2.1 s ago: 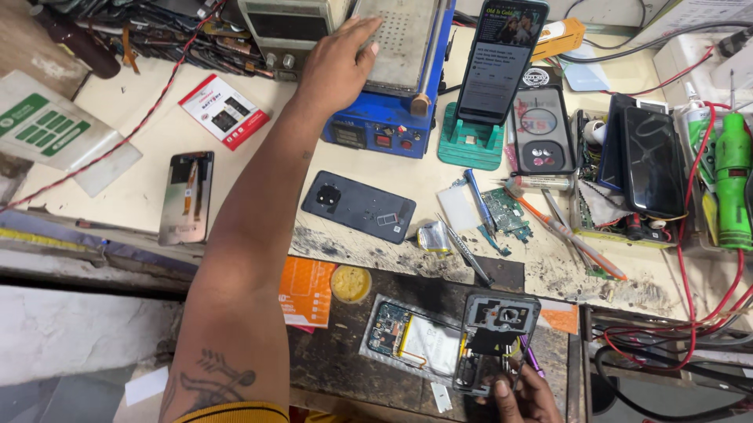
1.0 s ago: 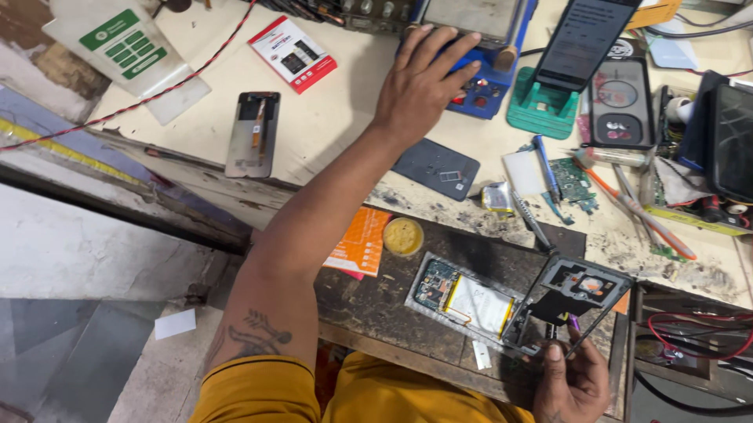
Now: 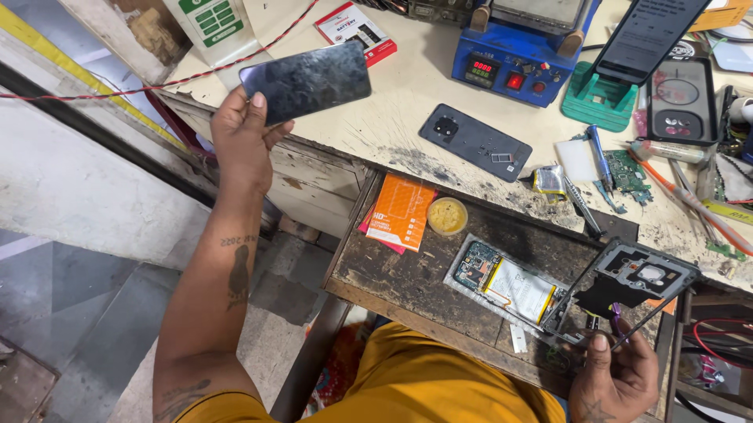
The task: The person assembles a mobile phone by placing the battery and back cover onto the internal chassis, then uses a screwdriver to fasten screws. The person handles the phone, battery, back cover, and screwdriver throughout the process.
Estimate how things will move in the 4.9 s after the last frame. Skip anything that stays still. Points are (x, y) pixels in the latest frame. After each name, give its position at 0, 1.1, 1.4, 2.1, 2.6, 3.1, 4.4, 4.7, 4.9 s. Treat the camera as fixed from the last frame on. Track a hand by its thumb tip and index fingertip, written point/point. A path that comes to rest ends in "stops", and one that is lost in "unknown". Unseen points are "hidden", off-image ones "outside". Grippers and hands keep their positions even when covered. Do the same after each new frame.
phone display panel with orange flex cable: (306, 82) outside outside outside outside outside hidden hidden hidden
grey phone mid-frame: (620, 297) (571, 321) (557, 325) (552, 317) (558, 316) (559, 315) (511, 316) (513, 330) (507, 333)
left hand: (259, 92)/(269, 81) outside outside outside outside outside (487, 262)/(497, 252) (491, 273)/(487, 270) (490, 276)/(473, 275)
right hand: (600, 335)/(616, 325) (559, 357)/(582, 346) (552, 357)/(573, 346) (548, 354)/(566, 343) (555, 352)/(573, 341) (556, 354)/(577, 342) (533, 379)/(545, 349) (536, 394)/(547, 362) (531, 400)/(543, 367)

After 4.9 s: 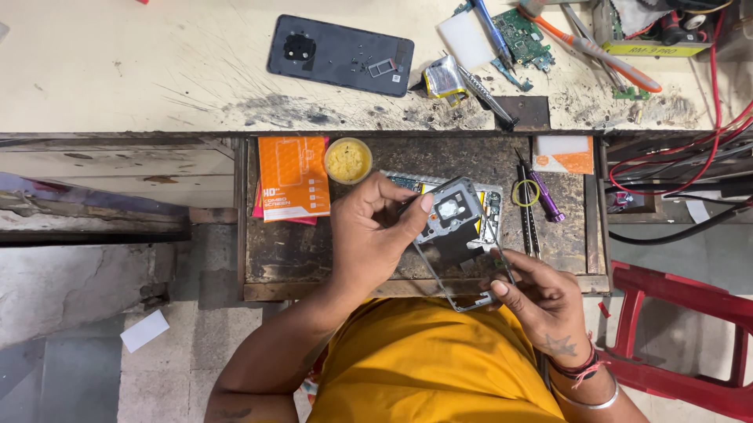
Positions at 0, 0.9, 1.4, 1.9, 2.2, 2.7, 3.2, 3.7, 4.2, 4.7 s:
grey phone mid-frame: (461, 243) (350, 273) (361, 277) (422, 271) (444, 244) (444, 220) (444, 215) stops
left hand: (427, 201)/(411, 206) (330, 272)/(296, 202) (339, 270)/(317, 204) (394, 267)/(364, 223) (384, 242)/(372, 216) (390, 223)/(379, 189) (393, 215)/(382, 182) (413, 250)/(382, 170) (403, 251)/(391, 169) (400, 248)/(392, 172)
right hand: (499, 287)/(501, 254) (476, 253)/(484, 219) (456, 245)/(461, 177) (482, 310)/(477, 277) (498, 256)/(503, 219) (497, 227)/(501, 191) (495, 220)/(504, 186) (494, 214)/(499, 184) (490, 213)/(493, 183) (485, 214)/(490, 180)

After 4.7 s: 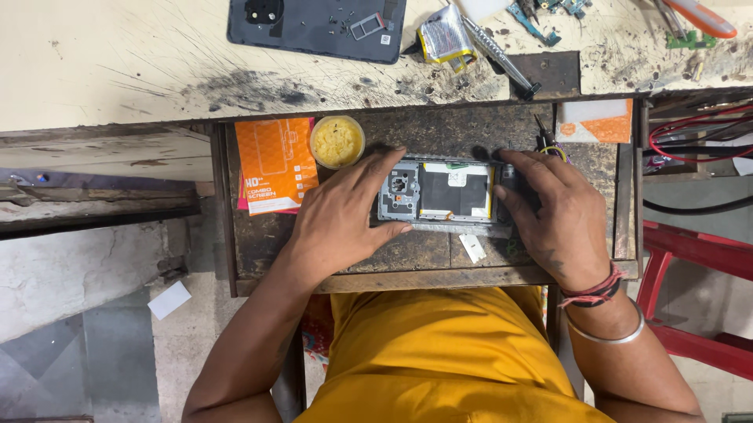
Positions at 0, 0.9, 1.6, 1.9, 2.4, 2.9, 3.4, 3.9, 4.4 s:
left hand: (405, 229)/(394, 146) (404, 233)/(394, 151) (402, 230)/(394, 152) (404, 229)/(395, 148) (405, 229)/(392, 152) (405, 222)/(396, 152) (405, 216)/(400, 152) (406, 213)/(383, 156) (426, 199)/(389, 141)
right hand: (499, 191)/(505, 153) (499, 198)/(503, 156) (498, 196)/(498, 158) (500, 196)/(498, 161) (474, 231)/(481, 166) (479, 228)/(476, 170) (491, 218)/(472, 170) (499, 216)/(478, 174) (507, 226)/(482, 182)

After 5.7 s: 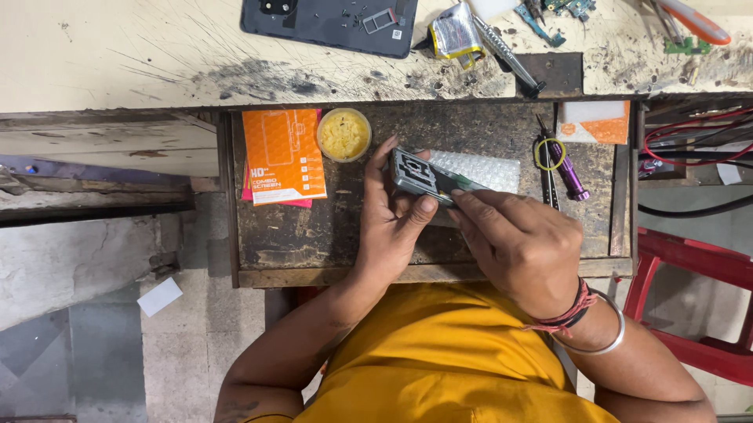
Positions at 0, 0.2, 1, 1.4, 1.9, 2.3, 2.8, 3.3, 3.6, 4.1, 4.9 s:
grey phone mid-frame: (448, 188) (448, 190) (449, 190) (449, 192) (447, 191) (452, 205) (451, 209) (453, 209) (457, 210) (459, 210) (466, 216)
phone chassis with battery and circuit board: (448, 190) (448, 192) (449, 192) (449, 194) (447, 193) (452, 206) (451, 210) (453, 210) (458, 210) (459, 210) (466, 216)
left hand: (431, 199)/(393, 142) (433, 202)/(393, 143) (425, 194)/(394, 143) (427, 196)/(392, 142) (423, 192)/(398, 144) (418, 209)/(441, 189) (410, 206)/(434, 197) (409, 206)/(432, 196) (406, 208)/(430, 199) (415, 218)/(409, 184) (467, 240)/(481, 227)
right hand: (459, 214)/(460, 193) (462, 218)/(459, 193) (472, 215)/(468, 185) (479, 214)/(471, 185) (493, 213)/(469, 180) (503, 216)/(476, 187) (486, 220)/(468, 189) (482, 221)/(481, 184) (505, 223)/(501, 198) (504, 224)/(506, 208) (504, 240)/(504, 217)

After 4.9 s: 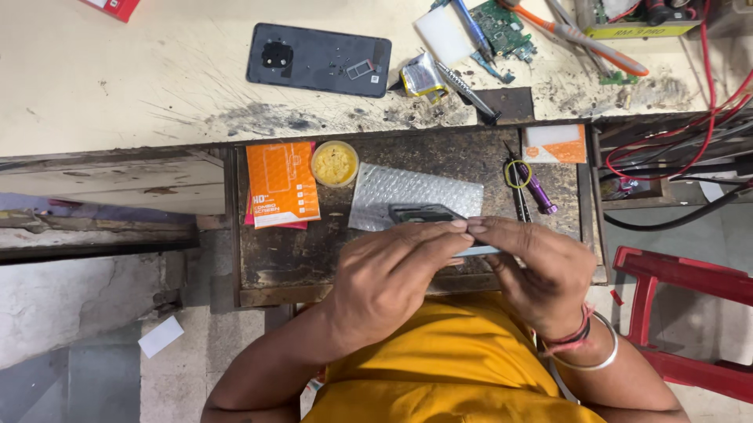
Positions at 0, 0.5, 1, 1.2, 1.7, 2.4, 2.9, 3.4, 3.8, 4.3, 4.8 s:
grey phone mid-frame: (447, 229) (443, 231) (441, 221) (443, 222) (448, 224) (464, 239) (460, 241) (454, 237) (448, 241) (450, 233) (464, 230)
phone chassis with battery and circuit board: (447, 229) (443, 231) (441, 221) (443, 222) (448, 224) (464, 239) (460, 241) (454, 237) (448, 241) (450, 233) (464, 230)
left hand: (449, 250)/(459, 235) (438, 235)/(445, 219) (402, 225)/(415, 202) (408, 225)/(418, 205) (399, 227)/(401, 207) (429, 236)/(455, 223) (455, 244)/(459, 212) (417, 250)/(449, 225) (446, 249)/(444, 222) (440, 252)/(460, 238) (409, 251)/(398, 221)
right hand: (486, 252)/(483, 230) (475, 249)/(488, 224) (479, 229)/(484, 218) (479, 228)/(484, 217) (477, 231)/(481, 217) (473, 246)/(478, 208) (499, 248)/(500, 234) (482, 250)/(478, 238) (488, 247)/(493, 220) (478, 254)/(480, 244) (522, 227)/(533, 215)

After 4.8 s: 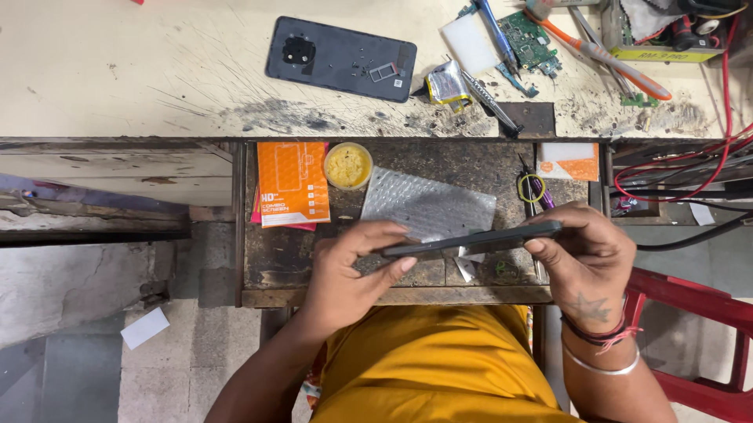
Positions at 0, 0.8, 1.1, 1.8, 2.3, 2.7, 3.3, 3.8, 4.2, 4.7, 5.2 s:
grey phone mid-frame: (471, 241) (393, 229) (412, 224) (411, 224) (450, 198) (450, 214) (412, 223) (407, 211) (405, 208) (422, 199) (436, 203)
phone chassis with battery and circuit board: (471, 241) (393, 229) (412, 224) (411, 224) (450, 198) (450, 214) (412, 223) (407, 211) (405, 208) (422, 199) (436, 203)
small SIM card tray: (382, 73) (382, 73) (387, 68) (418, 68) (532, 161) (495, 225) hidden hidden hidden hidden hidden
left hand: (414, 259)/(405, 228) (399, 216)/(398, 199) (424, 211)/(421, 200) (420, 211)/(418, 198) (462, 217)/(458, 197) (473, 226)/(467, 202) (435, 223)/(439, 208) (439, 214)/(427, 201) (432, 212)/(429, 198) (439, 208)/(432, 190) (435, 216)/(440, 176)
right hand: (528, 241)/(540, 230) (452, 107)/(459, 92) (404, 70)/(411, 47) (422, 68)/(432, 54) (534, 174)/(530, 152) (520, 224)/(518, 216) (456, 274)/(437, 229) (440, 224)/(445, 218) (430, 229)/(429, 216) (436, 235)/(454, 193) (458, 225)/(465, 210)

